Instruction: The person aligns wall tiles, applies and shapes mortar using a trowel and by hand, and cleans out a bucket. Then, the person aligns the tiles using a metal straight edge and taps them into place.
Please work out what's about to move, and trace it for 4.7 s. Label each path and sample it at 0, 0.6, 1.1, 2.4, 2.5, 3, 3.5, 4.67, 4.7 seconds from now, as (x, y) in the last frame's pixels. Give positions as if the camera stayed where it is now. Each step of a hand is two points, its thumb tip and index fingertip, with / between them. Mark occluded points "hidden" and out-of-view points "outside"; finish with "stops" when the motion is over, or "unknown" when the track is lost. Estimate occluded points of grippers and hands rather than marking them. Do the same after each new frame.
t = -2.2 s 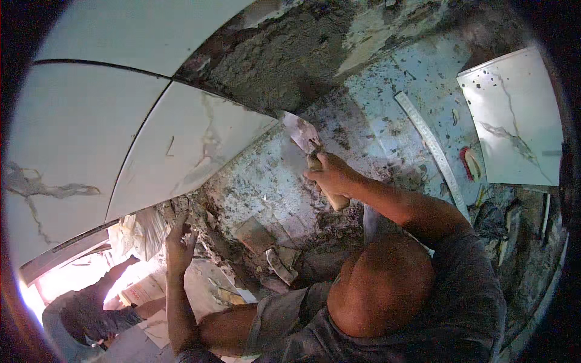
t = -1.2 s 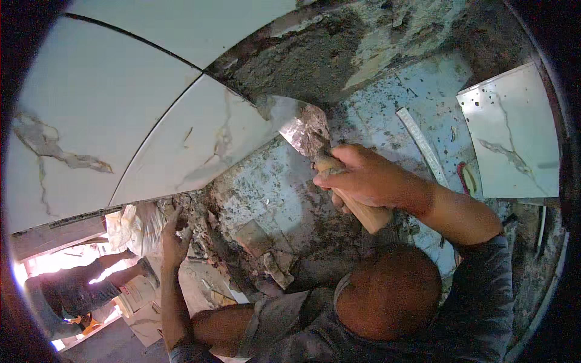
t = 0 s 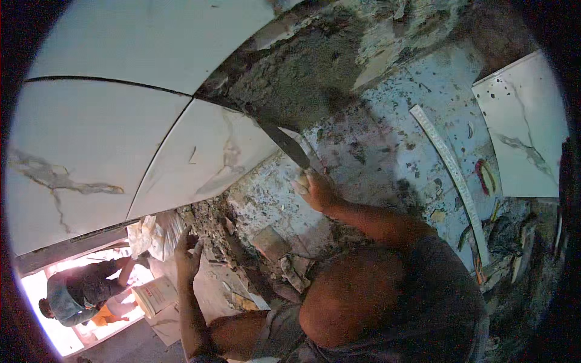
pointed trowel with wooden handle: (296, 156) (280, 151) (334, 150) (287, 131) (283, 130) (308, 140) (306, 160) (335, 158) (336, 158)
right hand: (298, 185)/(303, 173) (285, 175)/(290, 166) (337, 178)/(342, 169) (311, 136)/(310, 125) (307, 132)/(306, 121) (328, 138)/(328, 128) (328, 148)/(325, 141) (361, 168)/(366, 161) (361, 169)/(365, 162)

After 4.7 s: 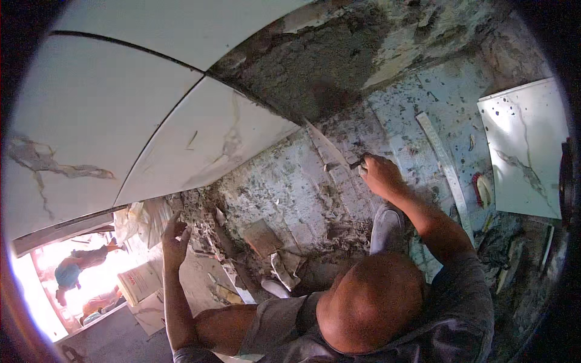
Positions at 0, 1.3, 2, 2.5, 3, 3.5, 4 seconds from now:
pointed trowel with wooden handle: (338, 156) (366, 135) (224, 223) (203, 225) (271, 209) (258, 219) (258, 219)
left hand: (189, 229)/(179, 213) (211, 255)/(202, 237) (224, 245)/(214, 239) (220, 245)/(211, 242) (214, 246)/(205, 242) (213, 237)/(202, 236) (215, 226)/(206, 227)
right hand: (363, 170)/(367, 163) (400, 176)/(414, 158) (244, 236)/(249, 228) (216, 235)/(222, 233) (284, 221)/(286, 206) (233, 198)/(234, 191) (233, 188)/(238, 184)

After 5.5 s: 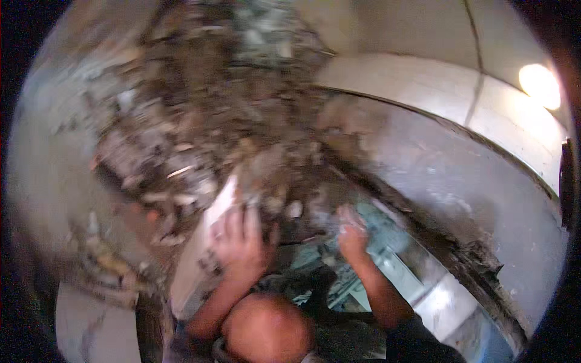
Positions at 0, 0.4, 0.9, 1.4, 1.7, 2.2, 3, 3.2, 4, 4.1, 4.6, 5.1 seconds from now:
left hand: (271, 232)/(252, 209) (268, 220)/(254, 202) (258, 257)/(251, 238) outside unknown
right hand: (345, 225)/(341, 210) (341, 216)/(340, 199) (353, 232)/(349, 206) outside unknown

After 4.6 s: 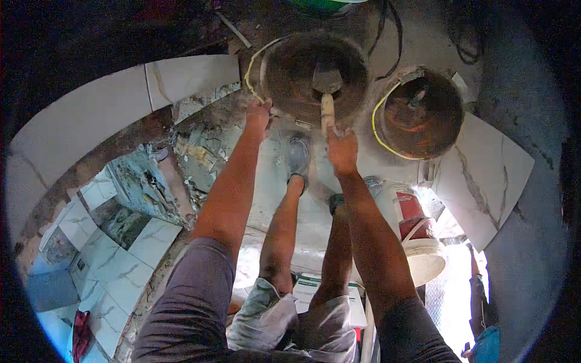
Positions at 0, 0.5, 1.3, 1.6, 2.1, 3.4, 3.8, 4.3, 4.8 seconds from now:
second trowel with wooden handle: (327, 93) (331, 96) (396, 140) (449, 174) (366, 112) hidden hidden hidden hidden
orange bucket with yellow handle: (420, 114) (420, 114) (420, 114) (420, 114) (425, 117) outside (155, 324) (140, 295) (127, 281)
small putty knife: (417, 100) (417, 100) (417, 100) (417, 100) (417, 100) (354, 282) (265, 310) (96, 259) (75, 236)
left hand: (270, 99)/(269, 99) (266, 102)/(267, 103) (276, 123)/(274, 122) (361, 154)/(358, 143) (392, 147)/(386, 143) outside/(212, 351) (181, 328)/(182, 322) (167, 306)/(169, 300) (145, 293)/(151, 291)
right hand: (329, 126)/(338, 127) (316, 129)/(336, 126) (397, 215)/(399, 210) (452, 242)/(448, 240) (372, 162)/(382, 146) outside outside (91, 320)/(88, 311) (70, 271)/(68, 261)

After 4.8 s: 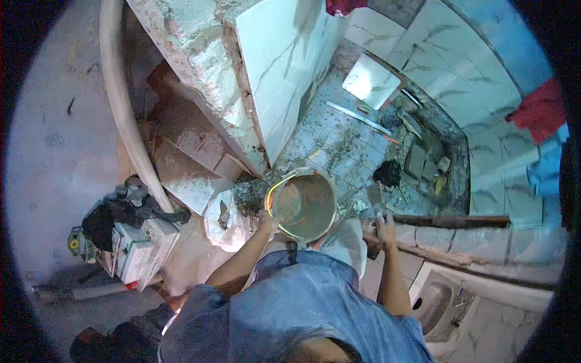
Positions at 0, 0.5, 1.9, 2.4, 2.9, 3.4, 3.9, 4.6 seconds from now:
orange bucket with yellow handle: (302, 205) (282, 179) (337, 195) (332, 202) (322, 196) (318, 195) (323, 193) (318, 191)
small putty knife: (377, 201) (393, 151) (290, 187) (300, 202) hidden hidden hidden hidden
flat rectangular scraper plate: (307, 177) (307, 177) (307, 177) (307, 176) (302, 169) (308, 197) (306, 197) (319, 206)
left hand: (280, 219)/(274, 215) (269, 203)/(267, 203) (357, 202)/(356, 204) (348, 211)/(345, 213) (338, 207)/(335, 210) (336, 199)/(334, 206) (327, 206)/(324, 211) (325, 206)/(321, 212)
right hand: (378, 215)/(382, 213) (396, 156)/(397, 159) (295, 181)/(290, 179) (302, 179)/(301, 183) (303, 167)/(299, 166) (310, 194)/(308, 194) (308, 196)/(304, 195) (318, 204)/(315, 204)

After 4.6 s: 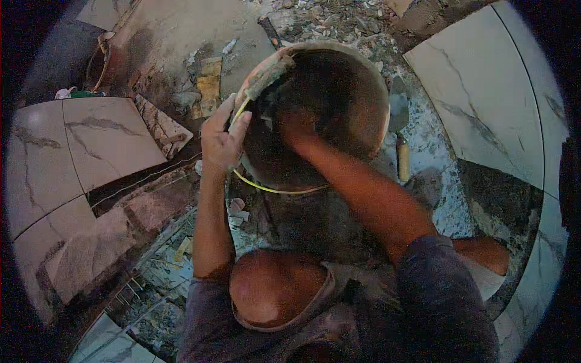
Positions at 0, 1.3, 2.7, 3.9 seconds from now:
orange bucket with yellow handle: (310, 116) (286, 102) (296, 95) (277, 98)
flat rectangular scraper plate: (271, 118) (319, 96) (266, 116) (242, 129)
left hand: (249, 114)/(236, 95) (252, 105)/(241, 82) (234, 113)/(224, 91) (202, 128)/(202, 110)
right hand: (277, 121)/(281, 115) (336, 93)/(339, 89) (252, 94)/(248, 90) (234, 103)/(234, 108)

